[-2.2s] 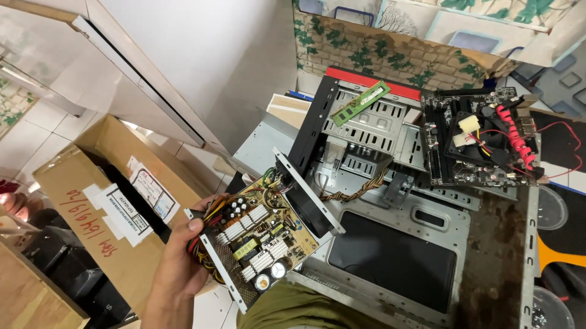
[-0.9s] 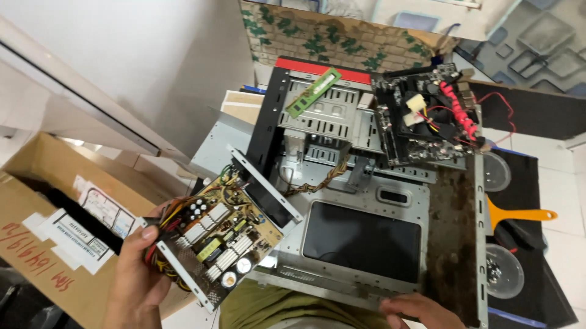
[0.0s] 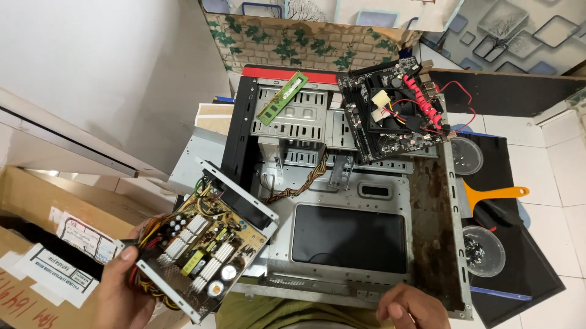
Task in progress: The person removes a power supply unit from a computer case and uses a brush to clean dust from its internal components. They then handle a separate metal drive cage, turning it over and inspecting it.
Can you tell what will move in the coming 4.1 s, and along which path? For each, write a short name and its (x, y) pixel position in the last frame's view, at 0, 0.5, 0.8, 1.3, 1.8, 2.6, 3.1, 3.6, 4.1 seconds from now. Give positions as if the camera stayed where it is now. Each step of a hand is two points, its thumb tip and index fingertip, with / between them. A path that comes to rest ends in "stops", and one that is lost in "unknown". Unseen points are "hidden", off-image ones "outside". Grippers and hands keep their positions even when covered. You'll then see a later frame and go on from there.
open power supply unit: (203, 245) (215, 240) stops
left hand: (136, 250)/(163, 221) (145, 251)/(167, 224) (147, 255)/(171, 223) (148, 251)/(171, 223) (149, 250)/(165, 225) (131, 254)/(149, 227) (144, 241)/(163, 225) (136, 252)/(158, 227) (146, 252)/(159, 226)
right hand: (389, 299)/(380, 318) (386, 299)/(382, 321) (387, 306)/(382, 313) (380, 302)/(386, 319) (378, 298)/(384, 321) (375, 294)/(383, 319) (371, 291)/(384, 316) (370, 289)/(385, 316) (368, 288)/(386, 315)

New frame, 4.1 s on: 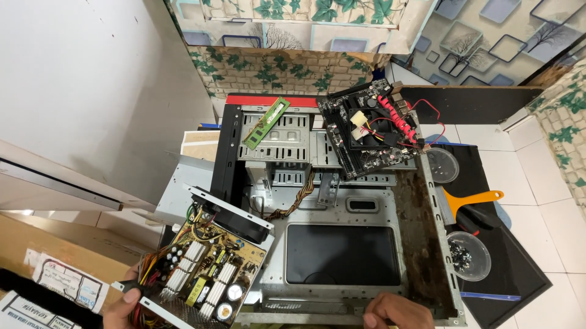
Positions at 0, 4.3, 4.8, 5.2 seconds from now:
right hand: (362, 306)/outside (479, 208)/(487, 211) (466, 198)/(486, 201) (454, 195)/(483, 198)

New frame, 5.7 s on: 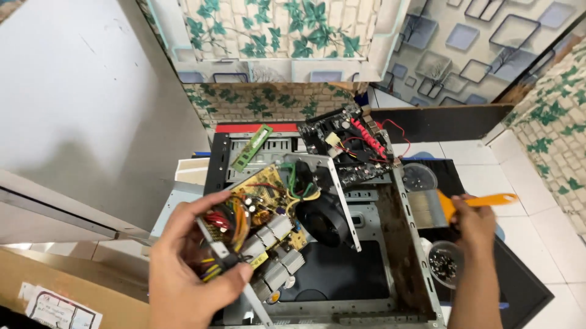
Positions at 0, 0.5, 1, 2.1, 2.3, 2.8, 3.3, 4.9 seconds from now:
open power supply unit: (273, 233) (183, 252) (218, 267) (197, 287) (198, 290) (200, 292) (200, 296) hidden
orange-handled paintbrush: (455, 206) (531, 159) (331, 185) (305, 184) (257, 189) (283, 175) (351, 164) (358, 147)
left hand: (249, 264)/(231, 194) (177, 302)/(122, 225) (247, 321)/(188, 255) outside/(150, 274) outside/(153, 276) outside/(156, 280) outside/(145, 286) unknown
right hand: (455, 198)/(462, 200) (525, 159)/(528, 163) (313, 178)/(330, 167) (283, 181)/(292, 177) (244, 188)/(253, 184) (263, 182)/(270, 175) (359, 166)/(368, 161) (374, 135)/(376, 136)

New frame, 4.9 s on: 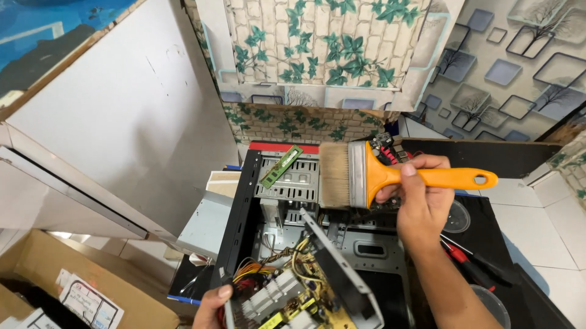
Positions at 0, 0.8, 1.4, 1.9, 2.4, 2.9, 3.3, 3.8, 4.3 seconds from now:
open power supply unit: hidden (309, 280) (306, 281) (306, 289) (303, 294) stops
orange-handled paintbrush: (392, 176) (366, 197) (324, 214) (290, 188) (244, 198) (250, 192) (252, 182) (253, 188) (249, 193)
right hand: (410, 166)/(412, 167) (375, 205)/(391, 196) (336, 235)/(334, 230) (280, 195)/(285, 196) (245, 211)/(245, 198) (249, 203)/(256, 200) (245, 183)/(250, 178) (247, 193)/(256, 193) (250, 202)/(256, 200)

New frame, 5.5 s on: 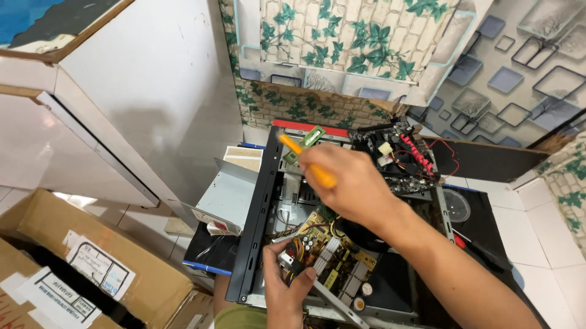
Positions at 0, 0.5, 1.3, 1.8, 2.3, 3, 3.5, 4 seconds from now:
orange-handled paintbrush: (304, 159) (308, 167) (307, 169) (304, 172) (307, 172) (460, 280) (524, 292) (465, 277)
left hand: (313, 261)/(293, 242) (311, 262)/(292, 242) (312, 264)/(293, 243) (312, 264)/(293, 244) (312, 263)/(293, 243) (311, 266)/(290, 244) (309, 267)/(290, 247) (304, 270)/(284, 248)
right hand: (318, 177)/(302, 165) (311, 179)/(308, 176) (308, 179)/(312, 178) (308, 179)/(307, 184) (312, 182)/(307, 179) (473, 286)/(478, 278) (524, 284)/(530, 280) (469, 269)/(467, 265)

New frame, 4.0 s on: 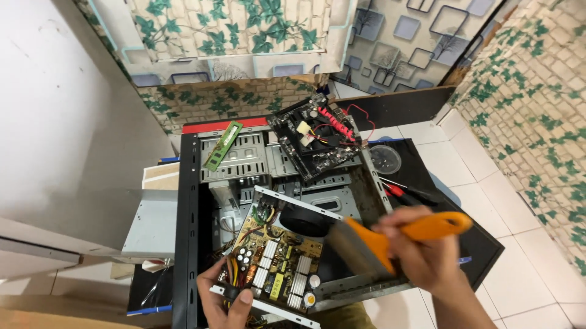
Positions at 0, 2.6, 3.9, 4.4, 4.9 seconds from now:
orange-handled paintbrush: (392, 239) (431, 194) (412, 187) stops
left hand: (248, 283)/(225, 265) (245, 303)/(235, 260) (250, 287)/(227, 264) (248, 286)/(230, 261) (236, 285)/(233, 257)
right hand: (395, 229)/(393, 225) (436, 211)/(442, 207) (444, 220)/(451, 208) (352, 243)/(341, 193) (330, 230)/(329, 209)

